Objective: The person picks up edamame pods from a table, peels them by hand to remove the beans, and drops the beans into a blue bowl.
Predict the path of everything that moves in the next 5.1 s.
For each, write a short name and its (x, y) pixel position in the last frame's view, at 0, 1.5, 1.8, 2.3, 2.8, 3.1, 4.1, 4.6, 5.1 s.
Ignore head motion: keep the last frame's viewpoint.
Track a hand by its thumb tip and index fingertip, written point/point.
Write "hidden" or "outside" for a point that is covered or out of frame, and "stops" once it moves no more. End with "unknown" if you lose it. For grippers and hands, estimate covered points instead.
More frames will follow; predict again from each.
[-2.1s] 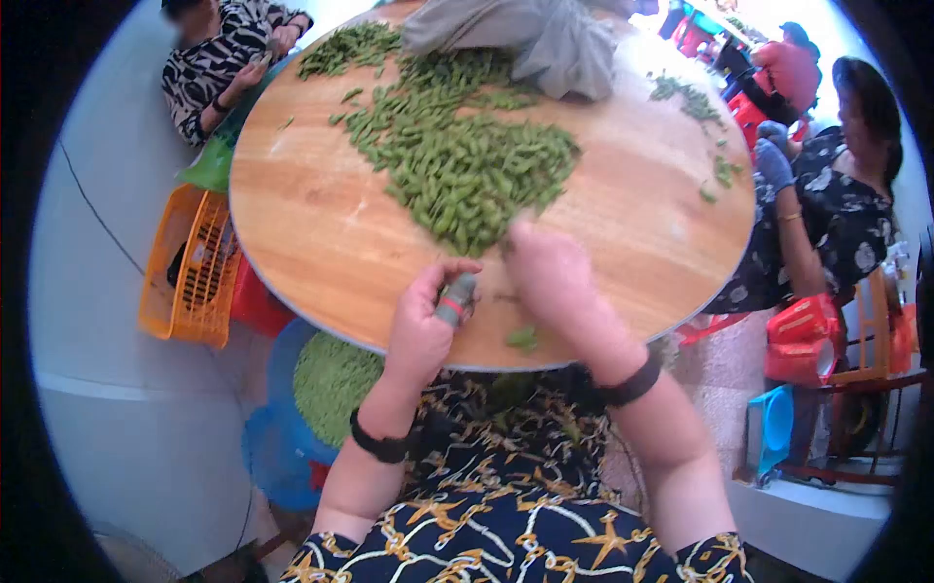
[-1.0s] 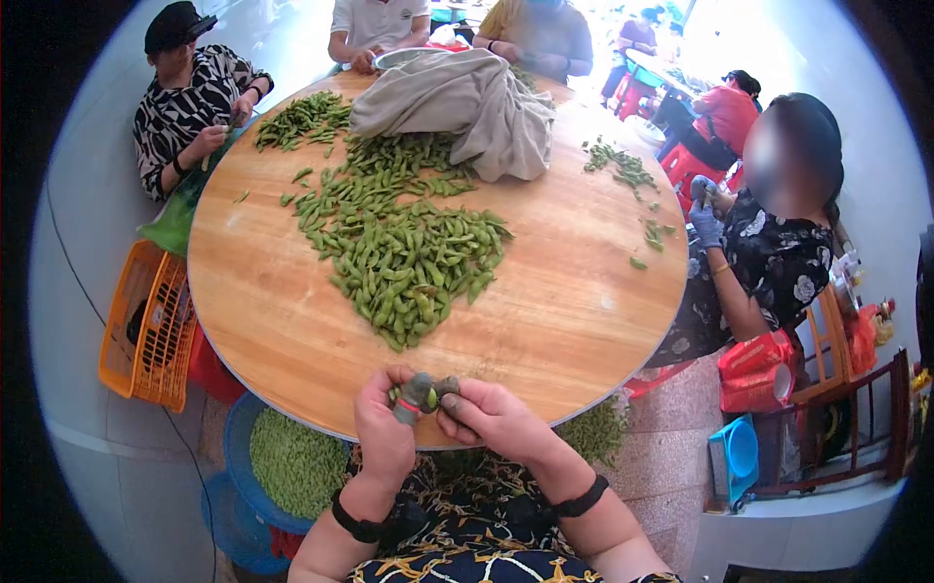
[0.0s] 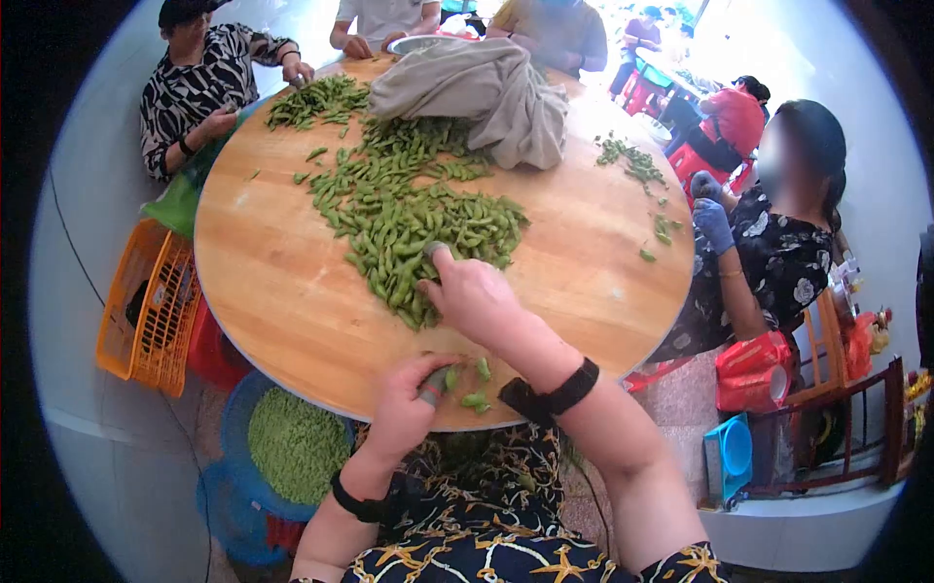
small dark-handled knife: hidden (520, 401) (528, 410) (527, 379) (522, 356) (516, 350) (505, 365) (495, 407) (495, 370)
green edamame pod: hidden hidden hidden hidden hidden hidden (473, 405) (462, 446) hidden
left hand: (435, 385)/(457, 359) (487, 360)/(495, 349) (496, 376)/(501, 369) (503, 375)/(488, 351) (498, 386)/(494, 335) (500, 386)/(481, 324) (470, 389)/(465, 380) (453, 429)/(457, 413) (314, 460)/(311, 444)
right hand: (428, 279)/(445, 264) (511, 378)/(498, 384) (511, 382)/(502, 393) (505, 377)/(502, 382) (504, 354)/(500, 356) (497, 353)/(491, 357) (480, 366)/(481, 360) (469, 416)/(472, 403) (479, 384)/(485, 368)

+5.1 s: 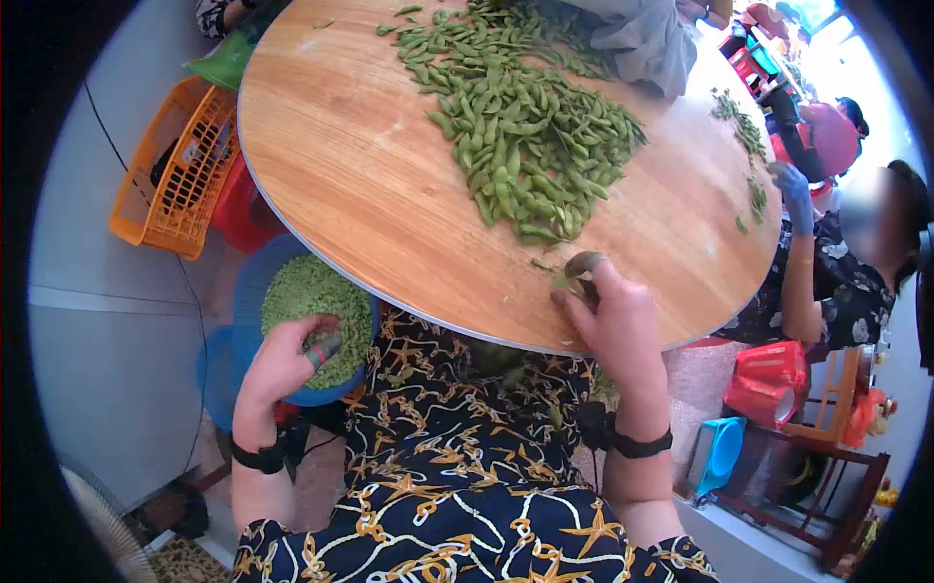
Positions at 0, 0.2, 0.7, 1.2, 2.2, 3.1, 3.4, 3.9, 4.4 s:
small dark-handled knife: (588, 291) (587, 292) (604, 298) (586, 332) (593, 287) (582, 326) (577, 354) (569, 350) (562, 349)
green edamame pod: (563, 283) (561, 281) (556, 277) (550, 272) (513, 278) hidden hidden hidden hidden
green edamame pod: hidden hidden hidden hidden (543, 246) (553, 301) (549, 287) (552, 309) (541, 290)
left hand: (334, 352)/(334, 331) (298, 332)/(293, 310) (555, 281)/(565, 258) (551, 267)/(547, 260) (499, 285)/(512, 261) (532, 294)/(539, 278) (540, 285)/(535, 268) (544, 298)/(545, 286) (532, 296)/(531, 291)
right hand: (565, 303)/(576, 286) (564, 287)/(580, 287) (587, 282)/(597, 280) (578, 294)/(566, 319) (562, 281)/(556, 286) (552, 314)/(571, 278) (571, 312)/(554, 328) (568, 311)/(554, 333) (559, 316)/(544, 337)

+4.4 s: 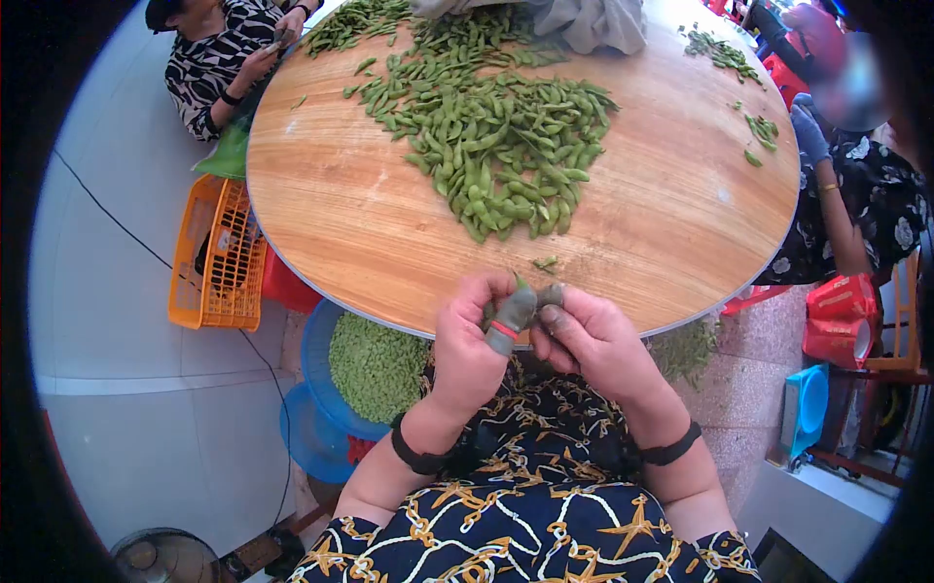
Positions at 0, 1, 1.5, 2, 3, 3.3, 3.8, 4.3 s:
small dark-handled knife: (556, 344) (560, 336) (581, 283) (581, 285) (580, 288) (587, 252) (588, 286) hidden
green edamame pod: (522, 291) (522, 285) (511, 268) (526, 290) hidden hidden hidden hidden
green edamame pod: hidden hidden hidden hidden hidden (548, 222) (549, 306) (549, 300)
left hand: (516, 299)/(516, 295) (502, 275)/(513, 267) (518, 295)/(522, 284) (536, 298)/(540, 278) (508, 305)/(523, 273) (521, 297)/(528, 277) (540, 319)/(538, 297) (527, 317)/(541, 301)
right hand: (545, 312)/(537, 336) (541, 296)/(539, 320) (562, 274)/(563, 290) (563, 283)/(580, 285) (575, 276)/(582, 271) (562, 246)/(575, 240) (554, 286)/(576, 299) (554, 293)/(561, 299)

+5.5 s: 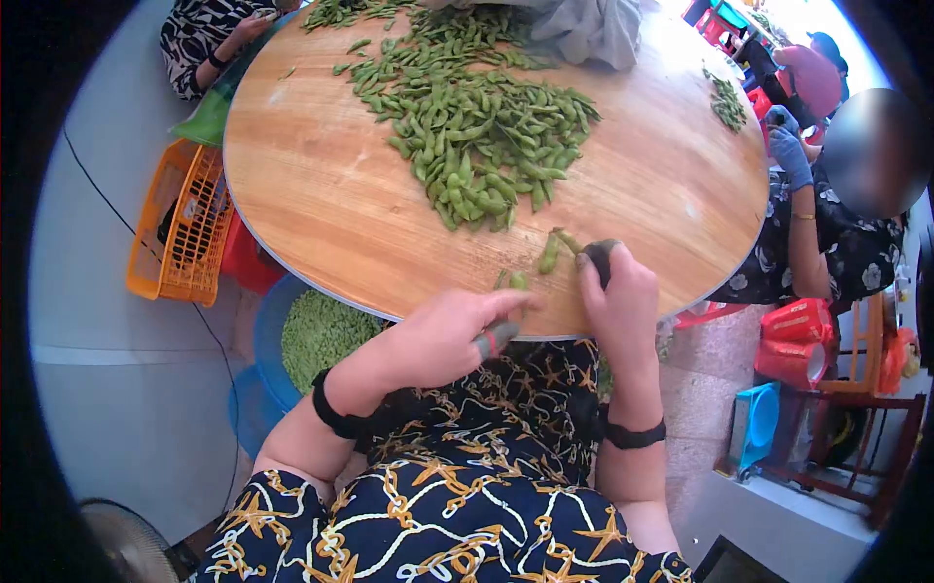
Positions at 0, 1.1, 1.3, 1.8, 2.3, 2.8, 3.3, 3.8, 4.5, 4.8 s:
small dark-handled knife: (600, 265) (555, 322) (546, 321) (548, 329) (577, 283) (581, 288) (634, 276) (608, 295) (570, 321) (562, 322)
green edamame pod: (550, 254) (505, 236) (495, 231) (488, 260) (520, 247) (535, 258) (587, 256) (562, 254) (549, 238) (549, 239)
handful of shelled beans: hidden hidden hidden hidden (497, 264) (490, 255) (482, 245) hidden hidden hidden
left hand: (512, 325)/(527, 301) (516, 274)/(529, 251) (512, 266)/(517, 239) (515, 269)/(523, 259) (545, 267)/(539, 245) (525, 257)/(539, 241) (518, 253)/(526, 230) (540, 263)/(550, 251) (543, 262)/(549, 251) (545, 268)/(556, 251)
right hand: (587, 258)/(599, 259) (541, 277)/(528, 293) (534, 280)/(521, 290) (536, 287)/(519, 302) (557, 276)/(550, 287) (555, 279)/(558, 280) (611, 266)/(609, 271) (570, 278)/(561, 285) (564, 281)/(544, 281) (552, 285)/(537, 290)

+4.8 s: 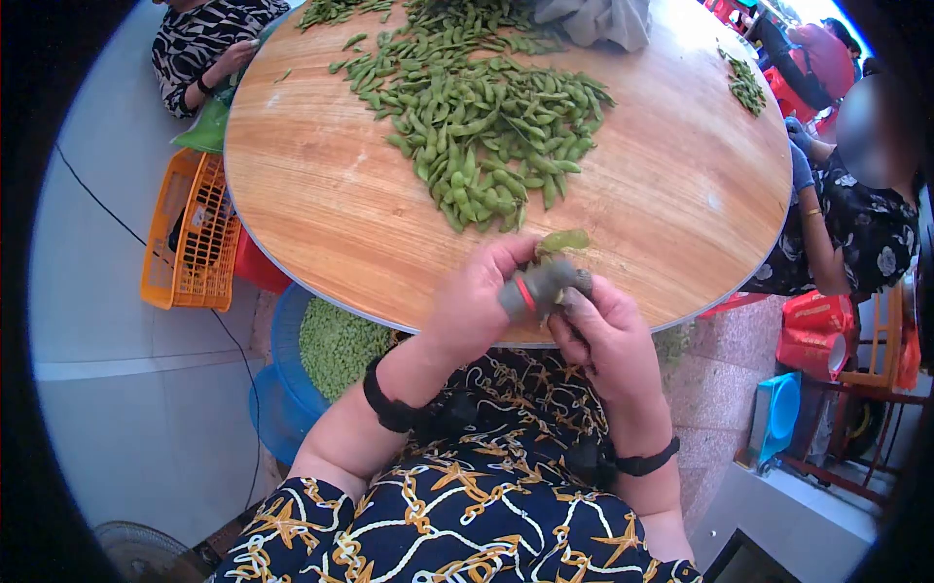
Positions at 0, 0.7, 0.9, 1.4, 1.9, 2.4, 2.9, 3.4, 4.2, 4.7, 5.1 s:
small dark-handled knife: (576, 334) (540, 199) (592, 242) (572, 240) (591, 273) (553, 334) (561, 280) (566, 235) (560, 258) (562, 328) (542, 335)
green edamame pod: (562, 242) (522, 274) (521, 295) hidden hidden hidden hidden hidden hidden hidden hidden
green edamame pod: hidden hidden (526, 213) (524, 215) (525, 260) (518, 266) (498, 267) hidden hidden hidden hidden
green edamame pod: hidden hidden hidden hidden hidden hidden hidden (525, 202) (531, 217) (520, 272) (521, 272)
handful of shelled beans: hidden hidden hidden hidden hidden (475, 282) (460, 277) (446, 278) (463, 278) (475, 278) (461, 279)
left hand: (557, 276)/(569, 256) (496, 284)/(510, 264) (506, 299)/(524, 282) (487, 278)/(493, 262) (519, 274)/(522, 252) (512, 284)/(511, 278) (500, 282)/(496, 257) (482, 275)/(485, 242) (454, 260)/(455, 248) (506, 280)/(515, 248) (491, 284)/(490, 264)
right hand: (566, 293)/(549, 298) (531, 196)/(547, 194) (555, 239)/(569, 236) (546, 242)/(563, 224) (553, 280)/(549, 290) (537, 293)/(527, 315) (511, 280)/(512, 299) (542, 223)/(560, 221) (514, 281)/(533, 271) (530, 270)/(525, 283) (530, 295)/(517, 315)

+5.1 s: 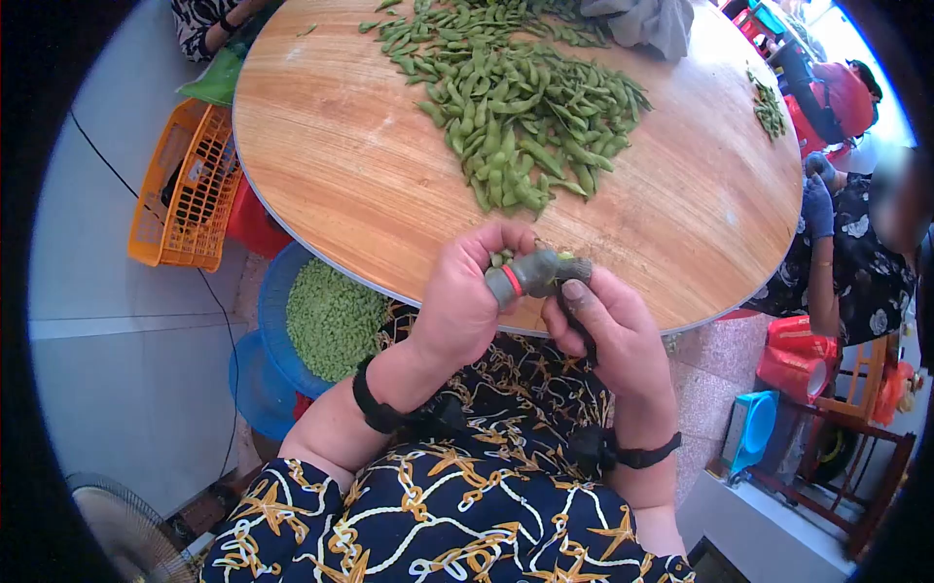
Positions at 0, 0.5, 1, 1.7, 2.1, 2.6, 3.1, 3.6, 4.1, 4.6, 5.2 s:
small dark-handled knife: (578, 326) (590, 294) (586, 204) (616, 292) (589, 321) (588, 325) (588, 329) (583, 336) (603, 289) (667, 266) (603, 346)
green edamame pod: hidden hidden (565, 262) (567, 261) (565, 267) (555, 274) (556, 278) (564, 260) (557, 243) (614, 264) hidden
handful of shelled beans: (501, 259) (506, 272) (495, 247) (503, 246) (509, 246) (497, 253) (508, 257) (517, 261) (526, 265) (532, 271) hidden
left hand: (533, 269)/(531, 247) (547, 274)/(545, 257) (510, 256)/(533, 249) (577, 303)/(578, 274) (554, 251)/(556, 239) (549, 249)/(549, 252) (556, 261)/(564, 262) (557, 275)/(558, 272) (569, 278)/(565, 263) (573, 275)/(583, 245) (574, 317)/(584, 285)
right hand: (571, 284)/(554, 303) (558, 284)/(548, 300) (582, 200)/(595, 199) (591, 292)/(609, 290) (584, 276)/(557, 288) (594, 277)/(580, 283) (591, 285)/(561, 308) (577, 293)/(556, 310) (582, 281)/(582, 282) (644, 252)/(632, 257) (592, 273)/(584, 259)

